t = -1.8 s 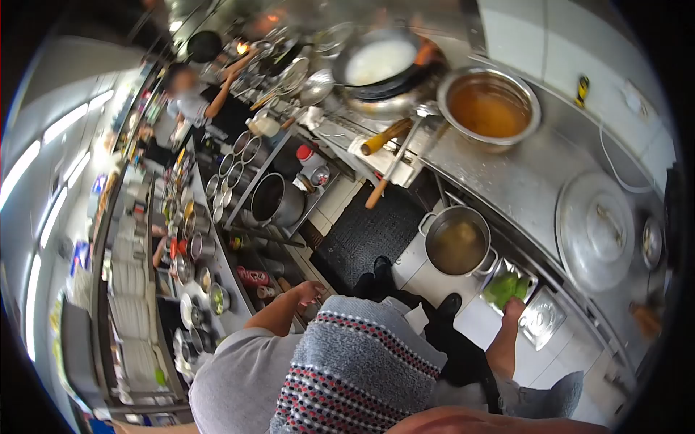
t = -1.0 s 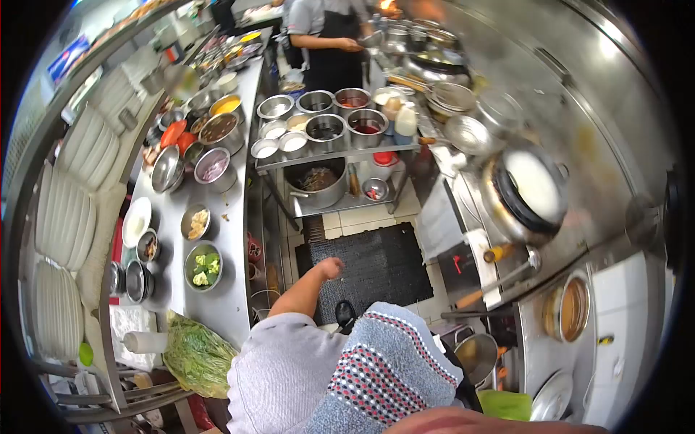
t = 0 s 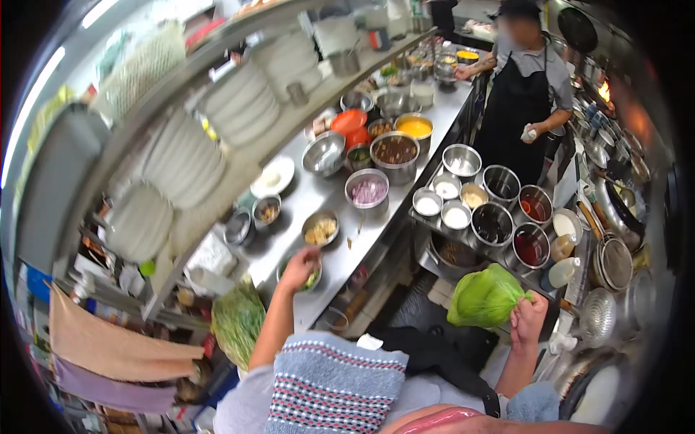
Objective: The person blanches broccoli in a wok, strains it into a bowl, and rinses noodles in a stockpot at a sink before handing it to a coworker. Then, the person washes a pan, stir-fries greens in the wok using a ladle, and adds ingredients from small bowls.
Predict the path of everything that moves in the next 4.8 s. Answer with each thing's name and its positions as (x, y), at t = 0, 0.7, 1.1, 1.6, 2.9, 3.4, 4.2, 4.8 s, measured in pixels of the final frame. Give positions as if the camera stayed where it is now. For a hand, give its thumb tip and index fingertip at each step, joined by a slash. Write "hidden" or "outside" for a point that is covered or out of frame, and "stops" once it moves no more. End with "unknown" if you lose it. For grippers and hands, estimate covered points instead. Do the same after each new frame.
green plastic bag of vegetables: (485, 297) (475, 279) (410, 219) (346, 193) (322, 196) stops
steel bowl of pale food pieces: (320, 229) (320, 229) (341, 253) (346, 259) (366, 280) (346, 261) hidden hidden
left hand: (316, 267)/(318, 251) (299, 273)/(296, 258) (330, 258)/(327, 251) (332, 255)/(328, 245) (353, 271)/(355, 259) (311, 257)/(311, 252) (396, 299)/(405, 296) (423, 281)/(429, 280)
right hand: (524, 295)/(530, 309) (495, 261)/(502, 270) (455, 168)/(464, 175) (351, 150)/(359, 151) (409, 249)/(410, 251) (530, 348)/(531, 347) (424, 405)/(427, 400) outside

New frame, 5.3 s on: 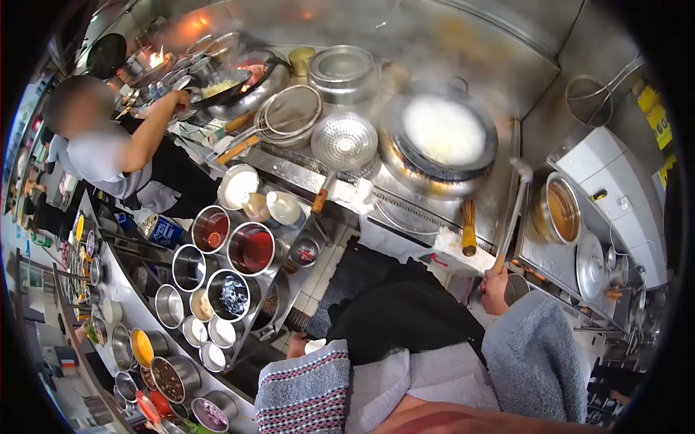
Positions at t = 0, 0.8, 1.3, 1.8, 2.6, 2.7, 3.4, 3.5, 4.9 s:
long steel ladle with wooden handle: (513, 220) (362, 89) (394, 108) (403, 160) (391, 172) (388, 171) (442, 143) (442, 140) (476, 106)
perforated steel skimmer with wooden handle: (344, 141) (348, 147) (350, 148) (352, 149) (349, 122) (348, 122) (339, 125) (345, 141) (350, 145)
left hand: (309, 339)/(305, 331) (319, 254)/(313, 233) (336, 241)/(332, 229) (362, 211)/(360, 211) (349, 180)/(346, 182) (350, 178)/(347, 181) (329, 199)/(325, 193) (335, 205)/(333, 203) (335, 227)/(340, 228)
right hand: (486, 272)/(491, 267) (360, 112)/(371, 93) (379, 89)/(381, 93) (425, 166)/(418, 170) (413, 210)/(411, 183) (415, 210)/(411, 185) (446, 196)/(456, 167) (447, 191)/(456, 165) (476, 121)/(483, 114)

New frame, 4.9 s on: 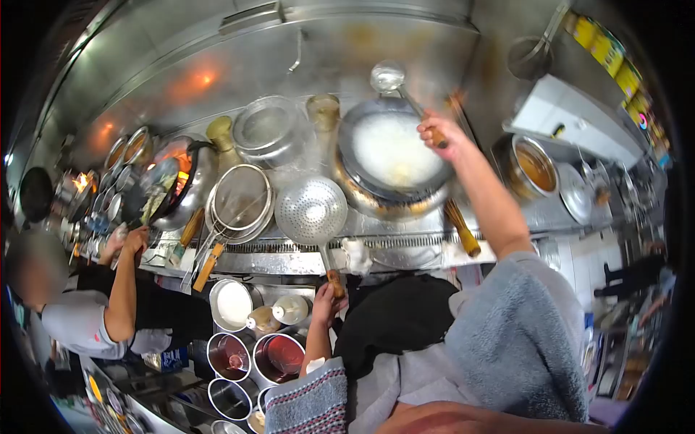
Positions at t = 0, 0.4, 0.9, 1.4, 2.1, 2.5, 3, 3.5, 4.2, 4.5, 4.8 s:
long steel ladle with wooden handle: (409, 101) (456, 168) (440, 169) (423, 134) (452, 168) (436, 191) (456, 158) (450, 176) (479, 99) (420, 117) (416, 119)
perforated steel skimmer with wooden handle: (312, 210) (319, 208) (574, 120) (397, 95) (461, 129) (460, 134) (460, 131) (452, 130) (450, 135) (426, 129) (407, 140)
green pepper slices: hidden hidden (393, 139) (393, 139) (412, 162) (407, 171) (394, 148) (378, 156) (414, 144) (407, 130) (388, 146)
left hand: (331, 286)/(334, 283) (325, 267)/(327, 271) (325, 288)/(318, 281) (293, 181)/(280, 158) (321, 211)/(321, 200) (335, 208)/(335, 200) (358, 211)/(354, 206) (338, 206)/(334, 199) (377, 211)/(378, 206) (384, 209)/(384, 201) (391, 202)/(383, 200)
right hand: (423, 124)/(424, 111) (477, 192)/(476, 177) (455, 224)/(454, 194) (463, 186)/(450, 159) (500, 216)/(483, 187) (484, 250)/(471, 219) (481, 236)/(479, 202) (481, 246)/(474, 212) (490, 201)/(495, 155) (448, 185)/(448, 149) (449, 198)/(443, 165)

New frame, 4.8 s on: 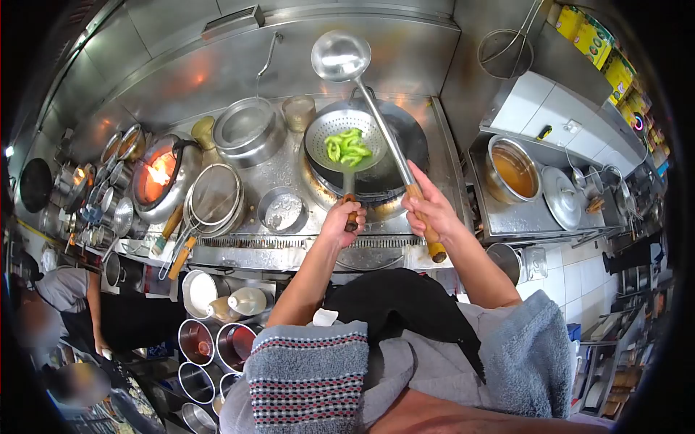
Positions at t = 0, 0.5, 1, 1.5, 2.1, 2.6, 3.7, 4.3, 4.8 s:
long steel ladle with wooden handle: (378, 119) (398, 98) (368, 196) (335, 186) (317, 302) (301, 378) (287, 378) (467, 151) (528, 247)
perforated steel skimmer with wooden handle: (346, 141) (325, 118) (311, 159) (273, 239) (451, 253) stops
green pepper slices: (347, 148) (325, 125) (317, 165) (268, 167) (320, 393) outside outside stops
round steel vegetable bowl: hidden hidden hidden hidden outside outside (348, 428) (321, 388) (343, 178)
broccoli florets: hidden hidden hidden hidden outside outside (346, 418) (317, 382) (349, 176)
left hand: (359, 204)/(352, 201) (358, 197)/(349, 189) (349, 218)/(343, 215) (306, 281)/(304, 273) (358, 365)/(350, 359) (369, 367)/(359, 368) (357, 418)/(362, 418) (310, 396)/(296, 386) (316, 194)/(304, 164)
right hand: (410, 201)/(409, 166) (443, 207)/(442, 157) (411, 229)/(393, 210) (407, 232)/(380, 204) (407, 266)/(366, 274) (340, 335)/(315, 353) (342, 342)/(321, 350) (478, 212)/(470, 197) (482, 318)/(491, 304)

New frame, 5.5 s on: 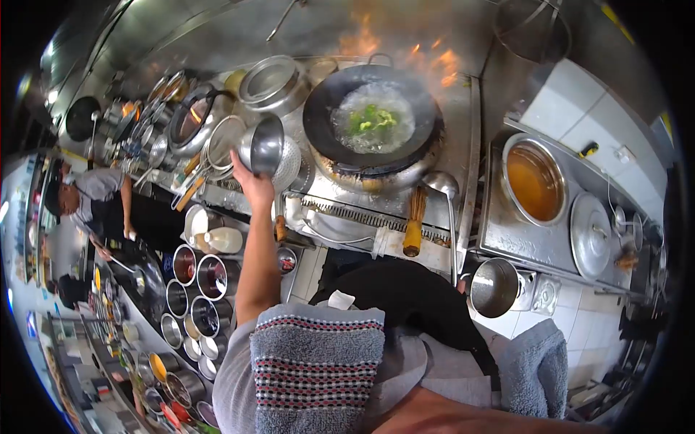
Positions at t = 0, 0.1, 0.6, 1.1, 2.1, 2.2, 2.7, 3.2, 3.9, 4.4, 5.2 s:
long steel ladle with wooden handle: (452, 228) (466, 232) (466, 232) (466, 232) (466, 232) (466, 232) (466, 232) (466, 232) (466, 232) hidden hidden
round steel vegetable bowl: (263, 146) (266, 179) (289, 249) (332, 412) outside outside outside outside hidden hidden hidden
large steel stockpot with noodles: (309, 351) (309, 351) (309, 351) (309, 351) (319, 303) (319, 307) (334, 313) (351, 333) (205, 259) (177, 196) (270, 178)
left hand: (259, 175)/(232, 151) (263, 204)/(236, 186) (290, 254)/(266, 246) (354, 411)/(344, 414) (499, 408)/(494, 403) (488, 407)/(481, 403) (292, 360)/(285, 356) (322, 388)/(326, 390) (159, 299)/(162, 295) (135, 184)/(133, 170) (307, 120)/(313, 113)
right hand: (446, 292)/(452, 287) (450, 294)/(454, 288) (470, 178)/(466, 175) (409, 216)/(401, 217) (358, 296)/(359, 286) (375, 294)/(376, 285) (400, 272)/(388, 263) (382, 277)/(361, 268) (247, 199)/(247, 184) (261, 183)/(271, 173) (345, 244)/(353, 250)

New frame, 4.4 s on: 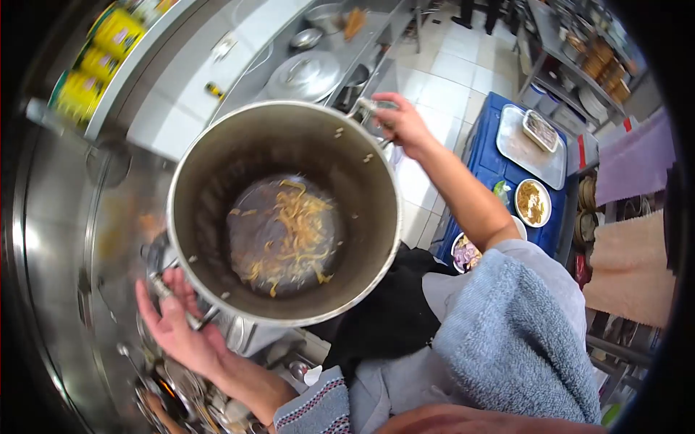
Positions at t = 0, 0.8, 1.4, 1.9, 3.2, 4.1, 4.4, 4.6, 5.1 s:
large steel stockpot with noodles: (285, 214) (431, 56) (421, 4) outside outside outside outside outside outside
left hand: (166, 297)/(145, 281) (337, 59)/(333, 56) (362, 15)/(363, 14) outside (316, 5)/(317, 7) (311, 5)/(313, 9) (322, 17)/(322, 18) (319, 7)/(320, 9) outside
right hand: (378, 113)/(374, 99) (516, 51)/(521, 55) (494, 11)/(499, 15) (523, 13)/(524, 15) outside outside outside outside outside

